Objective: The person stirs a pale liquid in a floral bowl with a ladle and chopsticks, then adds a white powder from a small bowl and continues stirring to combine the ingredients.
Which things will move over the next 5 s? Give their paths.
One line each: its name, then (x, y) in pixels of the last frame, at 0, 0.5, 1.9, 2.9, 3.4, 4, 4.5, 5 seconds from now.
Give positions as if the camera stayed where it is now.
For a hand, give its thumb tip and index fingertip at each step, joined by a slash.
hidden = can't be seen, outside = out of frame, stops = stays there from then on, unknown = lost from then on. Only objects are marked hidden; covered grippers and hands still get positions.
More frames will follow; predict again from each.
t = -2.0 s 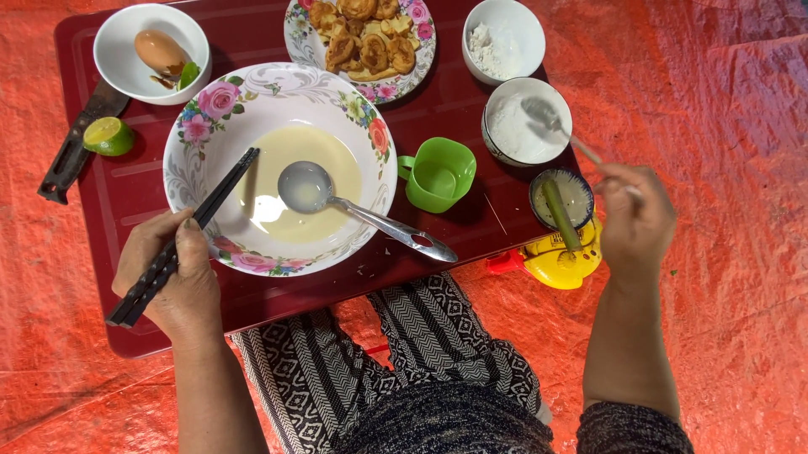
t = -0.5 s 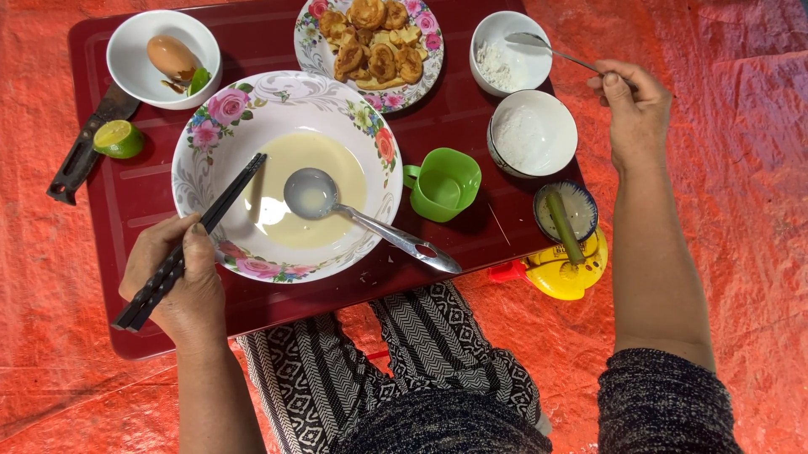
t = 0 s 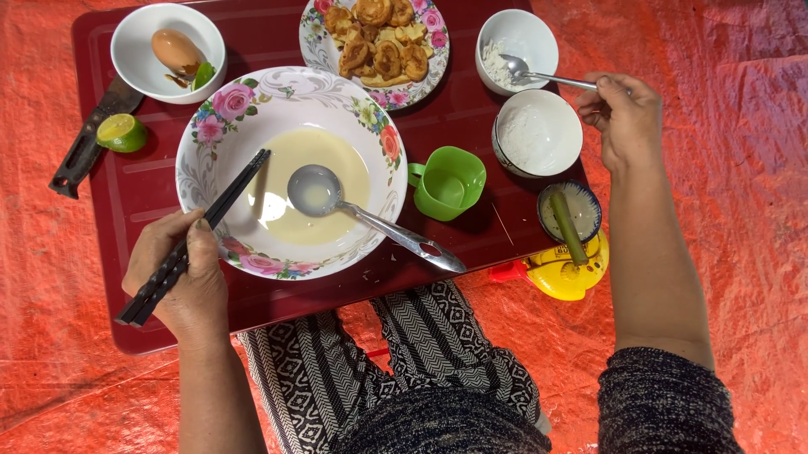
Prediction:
long metal spoon: (564, 81) (572, 80) (366, 116) (395, 133) (506, 60) (584, 71) (594, 163) (584, 171)
right hand: (598, 80)/(587, 78) (612, 84)/(598, 79) (406, 102)/(395, 100) (434, 125)/(422, 122) (582, 66)/(570, 64) (623, 96)/(609, 86) (626, 181)/(618, 174) (625, 178)/(612, 174)

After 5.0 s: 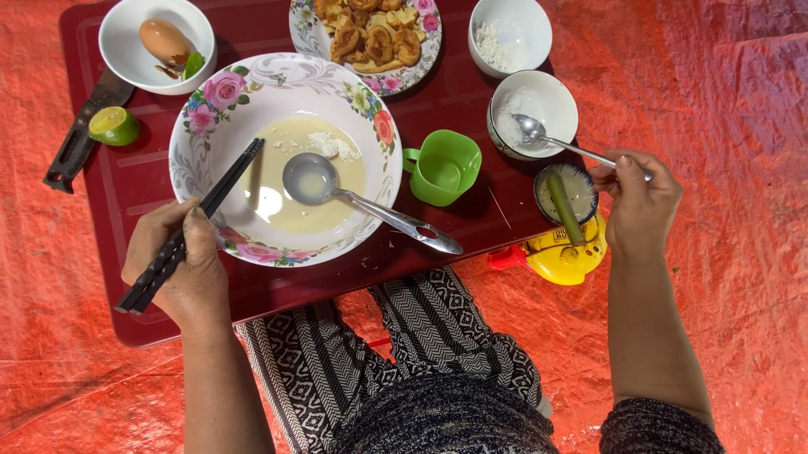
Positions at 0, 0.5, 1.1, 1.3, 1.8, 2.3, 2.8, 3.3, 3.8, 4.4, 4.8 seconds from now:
long metal spoon: (581, 151) (575, 125) (391, 132) (433, 116) (563, 143) (566, 154) stops
metal ladle: (369, 206) (369, 206) (369, 206) (369, 206) (369, 206) (369, 206) (370, 207) (370, 169) (362, 186) (383, 201) (344, 182)
right hand: (622, 157)/(610, 155) (638, 140)/(625, 138) (425, 146)/(416, 139) (482, 129)/(473, 123) (618, 166)/(603, 156) (625, 188)/(659, 156) (407, 256)/(408, 209) (387, 194)/(383, 181) (377, 207)/(371, 198) (396, 212)/(390, 205) (355, 207)/(349, 197)

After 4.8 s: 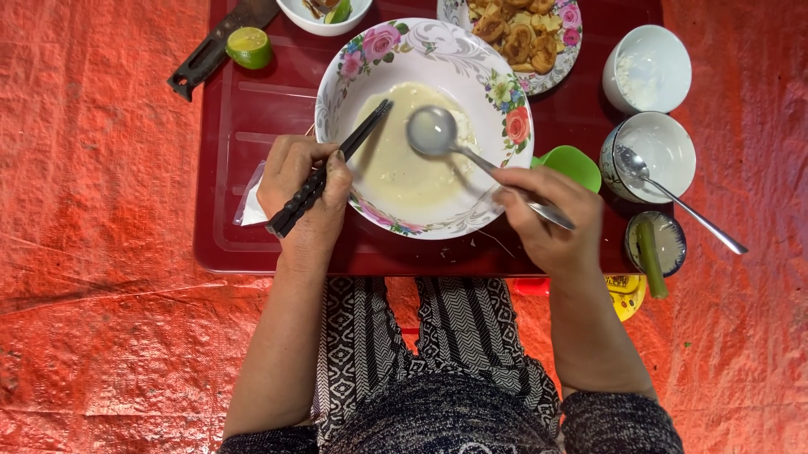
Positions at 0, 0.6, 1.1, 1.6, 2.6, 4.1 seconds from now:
metal ladle: (489, 168) (507, 211) (496, 222) (506, 212) (500, 180) (522, 198)
right hand: (502, 195)/(493, 184) (518, 232)/(508, 219) (518, 240)/(503, 225) (519, 227)/(507, 217) (531, 206)/(509, 189) (542, 218)/(528, 205)

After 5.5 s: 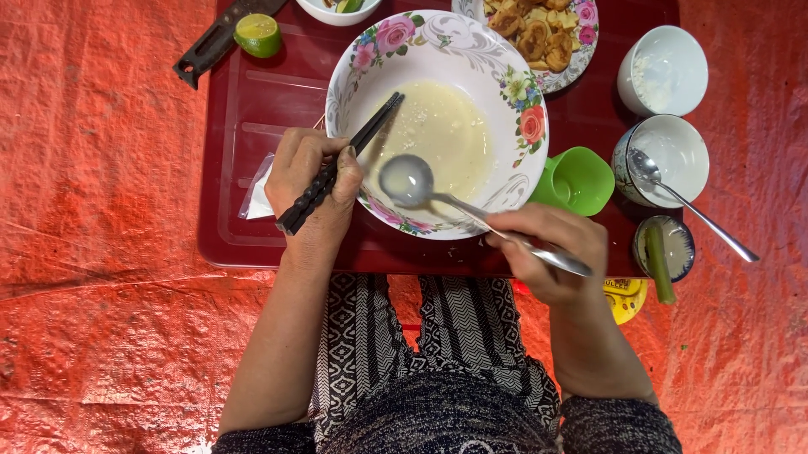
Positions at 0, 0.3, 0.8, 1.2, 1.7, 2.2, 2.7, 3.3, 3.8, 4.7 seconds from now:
metal ladle: (481, 216) (519, 177) (481, 160) (485, 201) (492, 221) (498, 227) (526, 177) (528, 166) (479, 187) (477, 199)
right hand: (504, 239)/(491, 220) (530, 199)/(520, 188) (496, 185)/(487, 175) (502, 217)/(494, 205) (512, 239)/(499, 224) (521, 245)/(508, 230) (547, 197)/(533, 186) (542, 186)/(531, 175) (502, 217)/(494, 201) (498, 224)/(489, 210)

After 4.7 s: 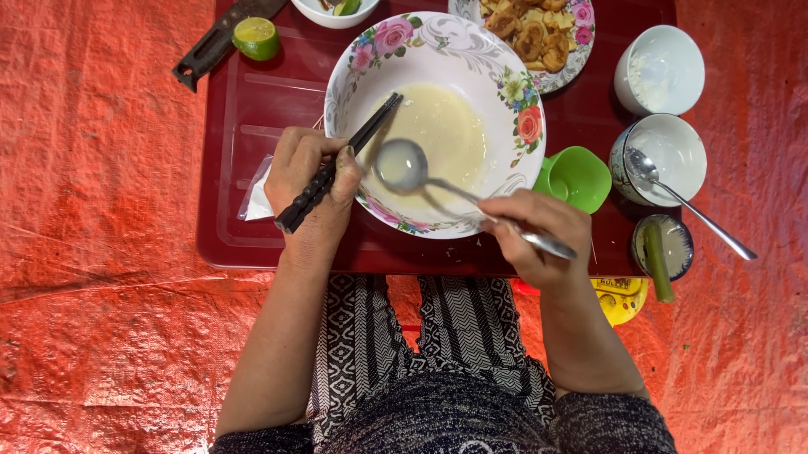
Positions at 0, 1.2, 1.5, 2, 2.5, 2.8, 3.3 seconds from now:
metal ladle: (473, 199) (533, 156) (492, 226) (529, 167) (463, 155) (532, 174) (447, 149)
pair of black chopsticks: (343, 158) (368, 181) (372, 218) (361, 213) (352, 224) (357, 220) (344, 225)
left hand: (344, 148)/(344, 148) (376, 166)/(374, 170) (383, 197)/(381, 202) (368, 197)/(367, 198) (359, 208)/(363, 207) (363, 203)/(366, 203) (353, 211)/(354, 209)
right hand: (495, 225)/(486, 210) (551, 164)/(534, 160) (509, 241)/(496, 226) (537, 181)/(528, 173) (481, 175)/(473, 167) (543, 186)/(534, 179) (462, 176)/(455, 163)

